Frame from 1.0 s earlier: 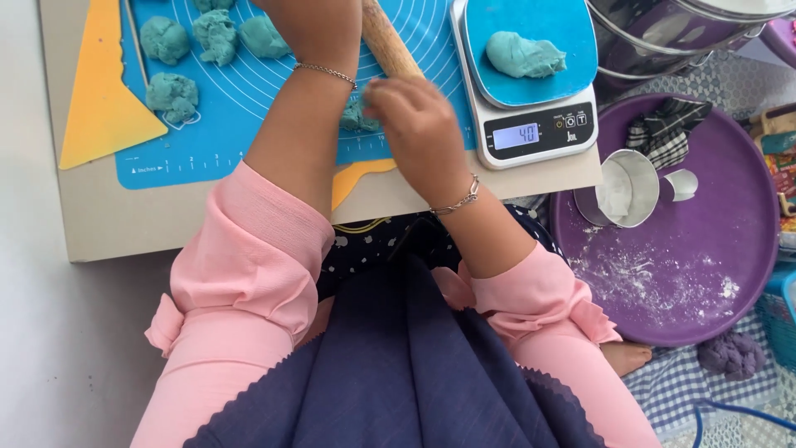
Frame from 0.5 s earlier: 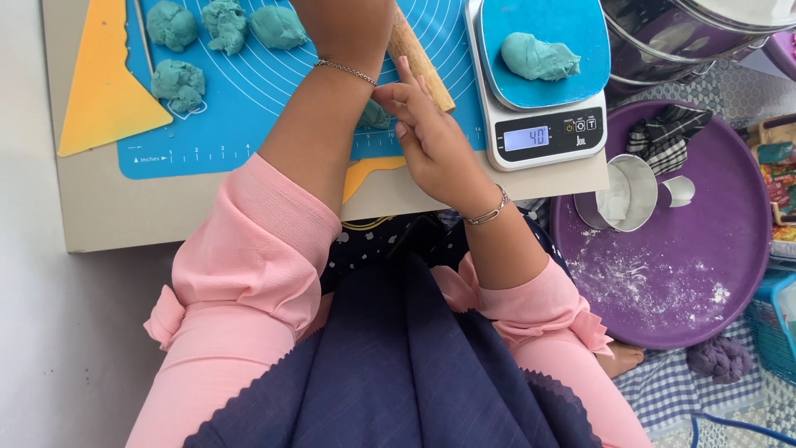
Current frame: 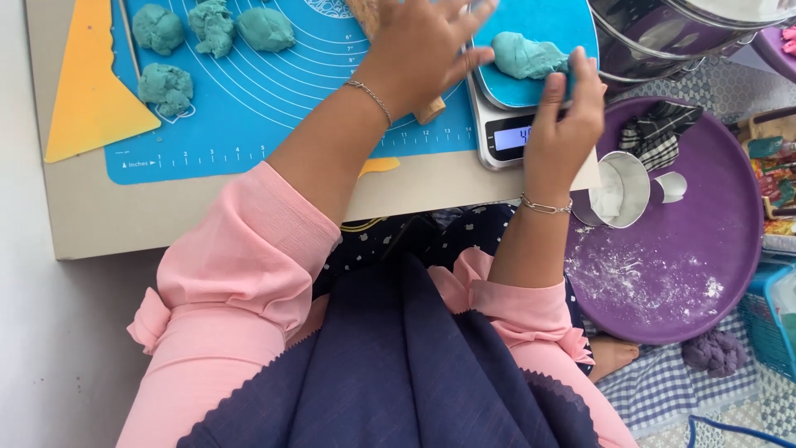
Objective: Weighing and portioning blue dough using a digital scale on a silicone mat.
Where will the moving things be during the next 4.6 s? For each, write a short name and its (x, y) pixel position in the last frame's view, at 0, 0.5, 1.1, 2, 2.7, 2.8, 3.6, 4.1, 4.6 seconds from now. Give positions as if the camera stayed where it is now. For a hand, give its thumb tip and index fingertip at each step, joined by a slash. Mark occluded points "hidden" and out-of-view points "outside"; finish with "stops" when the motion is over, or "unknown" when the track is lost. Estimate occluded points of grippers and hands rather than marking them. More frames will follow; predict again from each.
blue dough portion: (527, 57) (517, 61) (537, 62) hidden (246, 81) stops
digital scale with blue top: (530, 80) (530, 80) (530, 80) (530, 80) (530, 80) (530, 80) (530, 80) (525, 74) (515, 56)
left hand: (487, 44)/(482, 1) (494, 88)/(513, 43) (512, 16)/outside (258, 117)/(221, 71) (259, 123)/(235, 87) (256, 121)/(234, 85) (259, 132)/(242, 98) (255, 130)/(240, 99) (250, 125)/(236, 97)
right hand: (555, 75)/(580, 52) (518, 86)/(535, 63) (523, 77)/(545, 35) (258, 87)/(244, 75) (422, 110)/(442, 59) (459, 128)/(505, 78) (452, 140)/(544, 85) (459, 138)/(571, 93) (453, 126)/(543, 72)

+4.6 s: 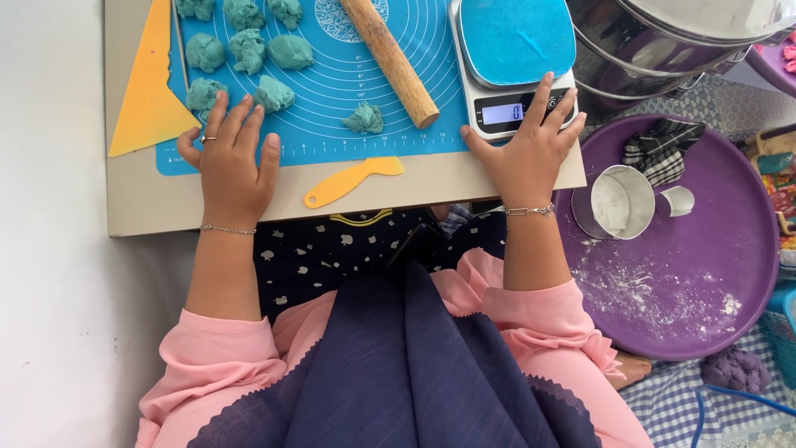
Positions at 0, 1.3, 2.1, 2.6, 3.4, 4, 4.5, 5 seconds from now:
digital scale with blue top: (517, 61) (488, 18) stops
wooden rolling pin: (387, 51) (387, 51) (389, 16) (400, 35) stops
small blue dough scrap: (363, 118) (363, 118) (363, 118) (435, 114) (550, 106) (523, 110) (513, 121) (511, 112)
left hand: (273, 132)/(262, 108) (269, 128)/(255, 105) (272, 133)/(253, 107) (259, 128)/(243, 108) (484, 170)/(483, 127) (524, 180)/(500, 122) (520, 175)/(499, 123) (447, 167)/(464, 147)
right hand: (463, 131)/(548, 76) (405, 90)/(420, 50) (381, 65)/(377, 42) (369, 133)/(339, 124) (549, 110)/(551, 92) (520, 112)/(524, 96) (516, 118)/(513, 105) (507, 109)/(537, 75)

